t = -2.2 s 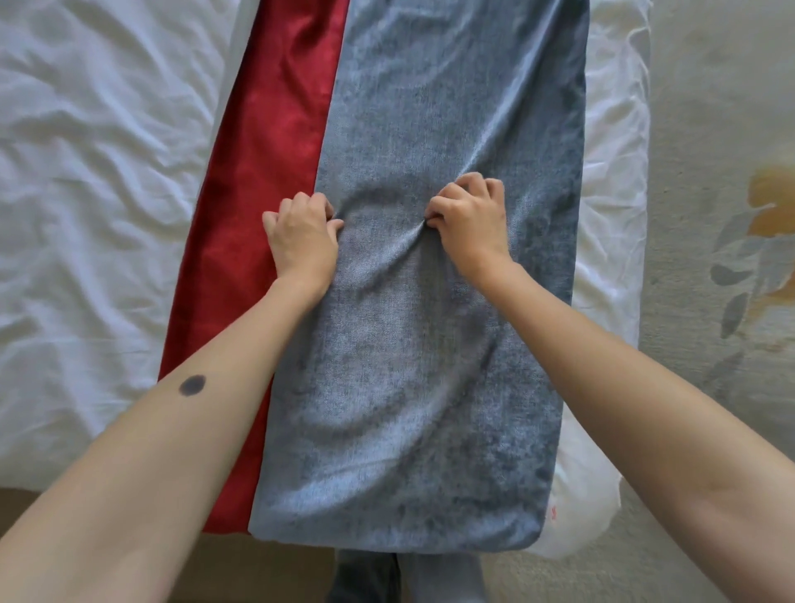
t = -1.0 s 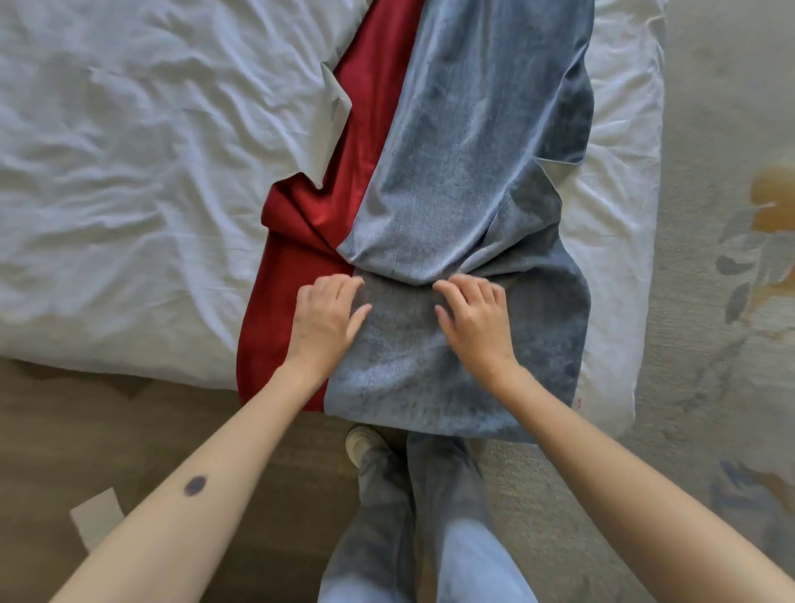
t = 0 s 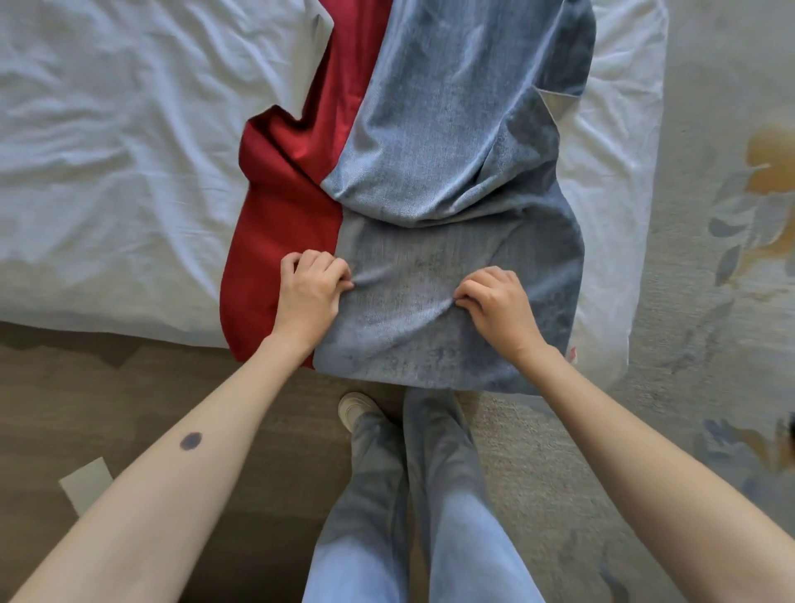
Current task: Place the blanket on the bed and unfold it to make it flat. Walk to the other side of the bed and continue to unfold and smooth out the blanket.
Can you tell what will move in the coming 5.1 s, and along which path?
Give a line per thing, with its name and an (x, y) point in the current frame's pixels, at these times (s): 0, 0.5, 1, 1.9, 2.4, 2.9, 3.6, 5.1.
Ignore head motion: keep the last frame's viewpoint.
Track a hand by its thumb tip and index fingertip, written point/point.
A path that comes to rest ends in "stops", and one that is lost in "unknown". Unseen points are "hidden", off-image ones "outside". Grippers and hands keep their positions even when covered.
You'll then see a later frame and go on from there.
blue-gray blanket with red stripe: (422, 180) (418, 187) (416, 178) (416, 162) (416, 161) (395, 11) stops
left hand: (344, 279)/(341, 282) (305, 379)/(304, 378) (323, 373)/(310, 370) (244, 189)/(233, 191) (220, 213)/(214, 217) (294, 157)/(298, 151) unknown
right hand: (464, 302)/(465, 302) (424, 415)/(423, 416) (413, 382)/(418, 383) (558, 225)/(561, 237) (565, 242)/(567, 254) (564, 171)/(562, 174) unknown

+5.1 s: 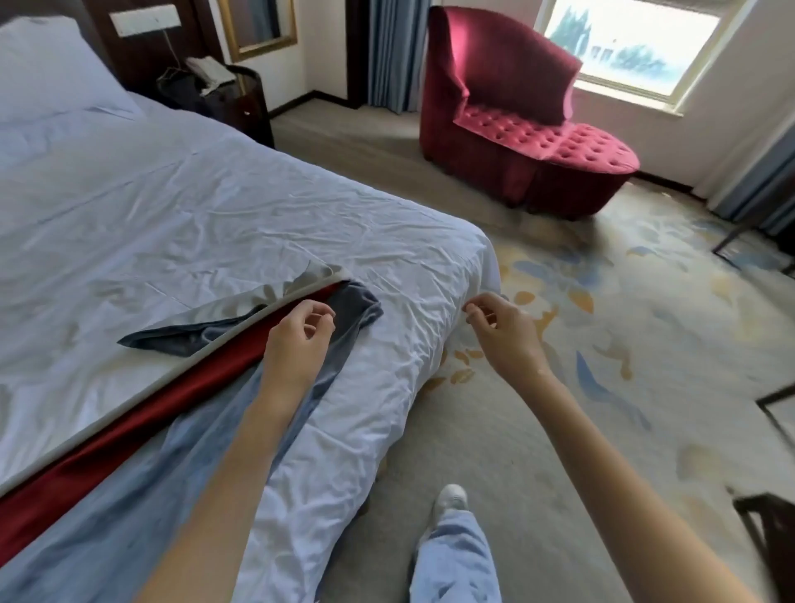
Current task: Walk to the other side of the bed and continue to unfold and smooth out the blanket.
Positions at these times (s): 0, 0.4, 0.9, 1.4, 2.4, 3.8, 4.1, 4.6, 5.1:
blue-gray blanket with red stripe: (155, 454) (155, 454) (155, 454) (236, 463) (247, 465) (286, 406) (276, 398) (255, 405) (260, 399)
left hand: (330, 308)/(337, 312) (367, 243)/(366, 245) (359, 259)/(351, 257) (343, 269)/(342, 274) (199, 280)/(204, 278) (280, 277)/(274, 279) (271, 274)/(269, 277) (224, 287)/(220, 296) (221, 300)/(215, 306)
right hand: (470, 296)/(461, 299) (443, 219)/(438, 227) (395, 226)/(395, 234) (370, 258)/(370, 266) (241, 261)/(242, 266) (305, 269)/(302, 270) (346, 278)/(341, 275) (387, 302)/(381, 298) (384, 297)/(378, 301)

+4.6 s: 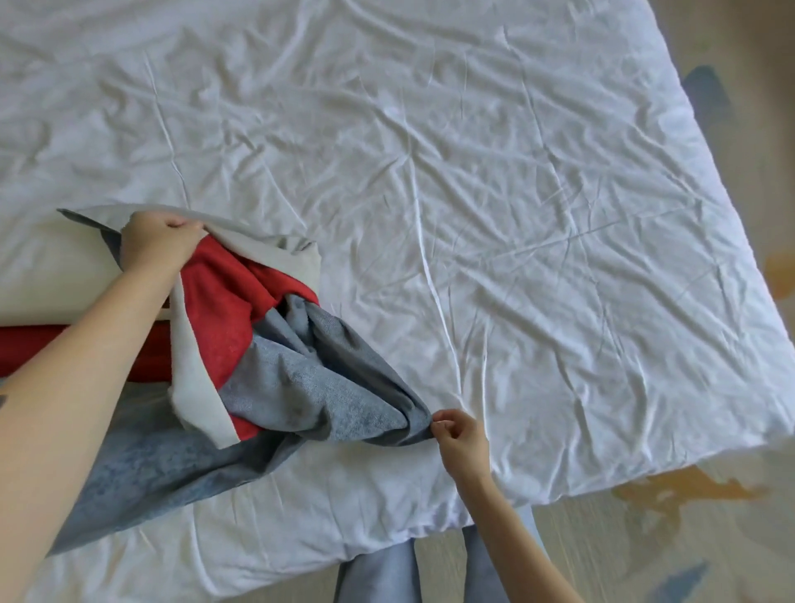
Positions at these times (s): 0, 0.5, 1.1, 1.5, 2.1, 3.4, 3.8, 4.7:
blue-gray blanket with red stripe: (186, 398) (177, 408) (150, 401) (141, 418) (5, 496) outside outside outside
left hand: (194, 231)/(192, 237) (173, 259)/(169, 255) (343, 359)/(321, 363) (338, 359)/(331, 371) (273, 471)/(268, 474) (87, 424)/(79, 415) (164, 358)/(157, 351) outside
right hand: (441, 430)/(430, 426) (443, 418)/(432, 409) (295, 308)/(299, 279) (298, 316)/(297, 295) (318, 277)/(314, 274) (108, 306)/(109, 291) (191, 336)/(202, 320) outside

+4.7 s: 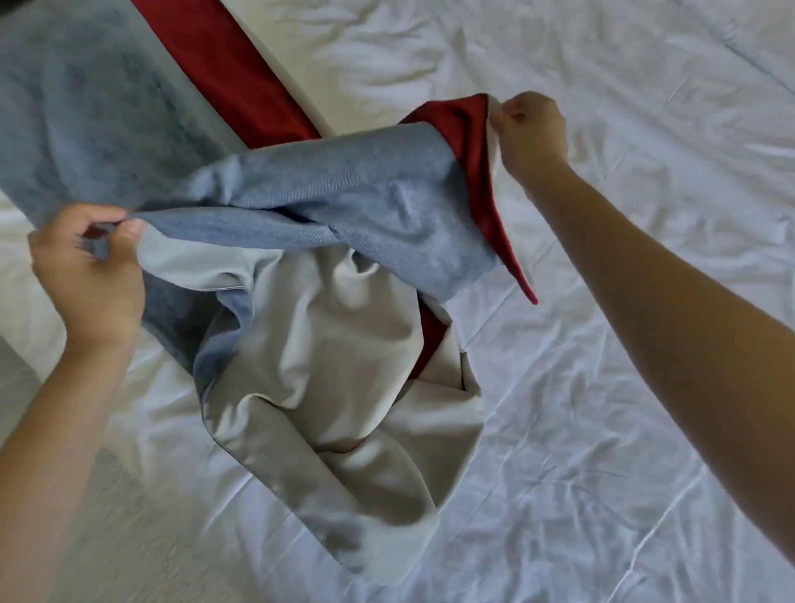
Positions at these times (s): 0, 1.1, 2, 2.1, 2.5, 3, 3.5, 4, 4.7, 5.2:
blue-gray blanket with red stripe: (236, 211) (267, 227) (356, 336) (398, 371) (581, 592) outside outside outside outside outside
left hand: (137, 222)/(137, 223) (417, 298)/(420, 287) (603, 560)/(591, 560) outside outside outside outside outside outside outside
right hand: (497, 105)/(496, 116) (487, 288)/(483, 273) (728, 412)/(712, 402) (760, 460)/(752, 450) outside outside outside outside outside outside

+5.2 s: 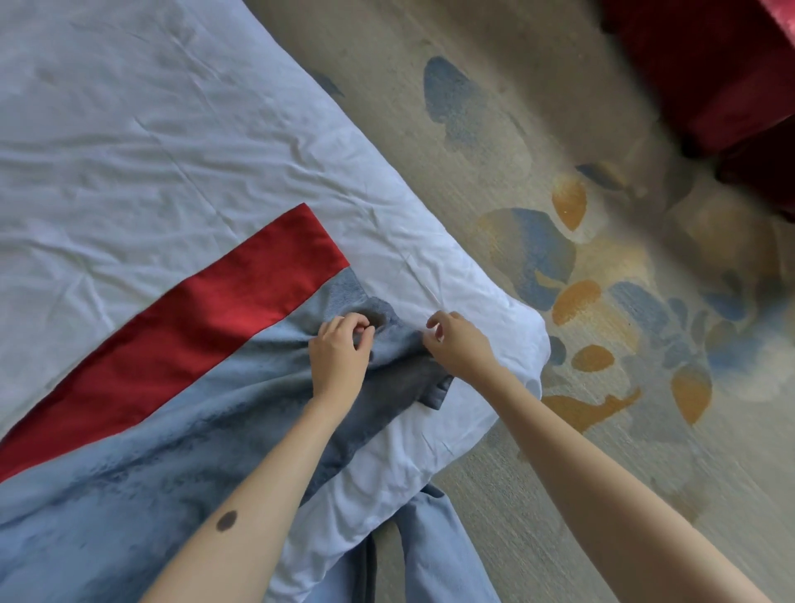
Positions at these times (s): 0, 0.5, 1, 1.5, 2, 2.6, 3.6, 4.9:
blue-gray blanket with red stripe: (186, 441) (143, 486) (174, 454) (232, 423) (230, 428) (247, 433) (247, 433) (104, 525)
left hand: (369, 329)/(367, 327) (379, 456)/(358, 429) (398, 384)/(399, 388) (454, 357)/(449, 359) (460, 363)/(452, 358) (309, 457)/(311, 457) outside outside
right hand: (427, 332)/(429, 328) (358, 296)/(376, 297) (409, 214)/(406, 210) (466, 209)/(462, 203) (471, 219)/(466, 211) (321, 402)/(313, 394) outside (31, 327)/(38, 325)

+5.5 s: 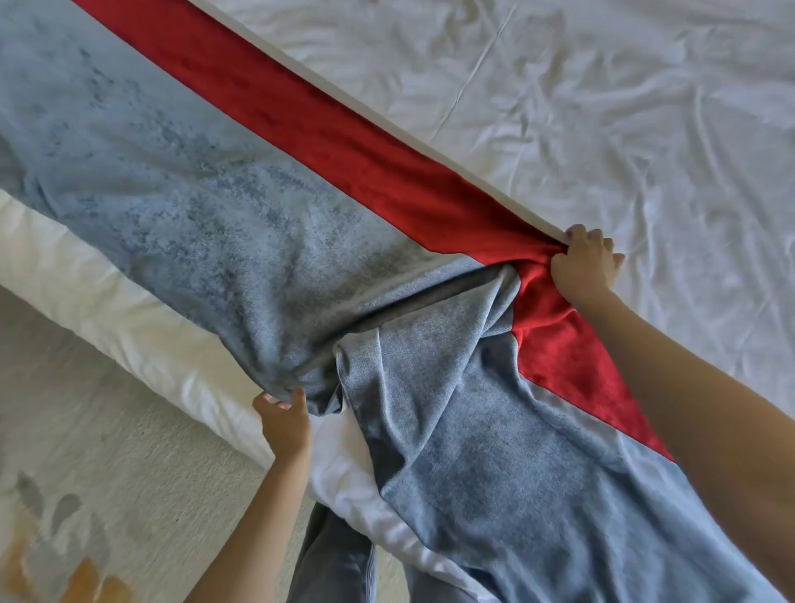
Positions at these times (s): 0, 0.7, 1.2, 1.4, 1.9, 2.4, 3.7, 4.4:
blue-gray blanket with red stripe: (342, 286) (387, 282) (387, 282) (387, 282) (449, 360) (511, 433) outside (695, 533)
left hand: (301, 388)/(280, 395) (411, 466)/(388, 456) (474, 560)/(460, 541) outside/(521, 594) outside outside outside outside
right hand: (570, 258)/(574, 238) (561, 372)/(562, 339) (638, 491)/(637, 461) (683, 535)/(679, 503) (693, 536)/(696, 507) (757, 561)/(747, 551) outside (746, 443)/(738, 435)

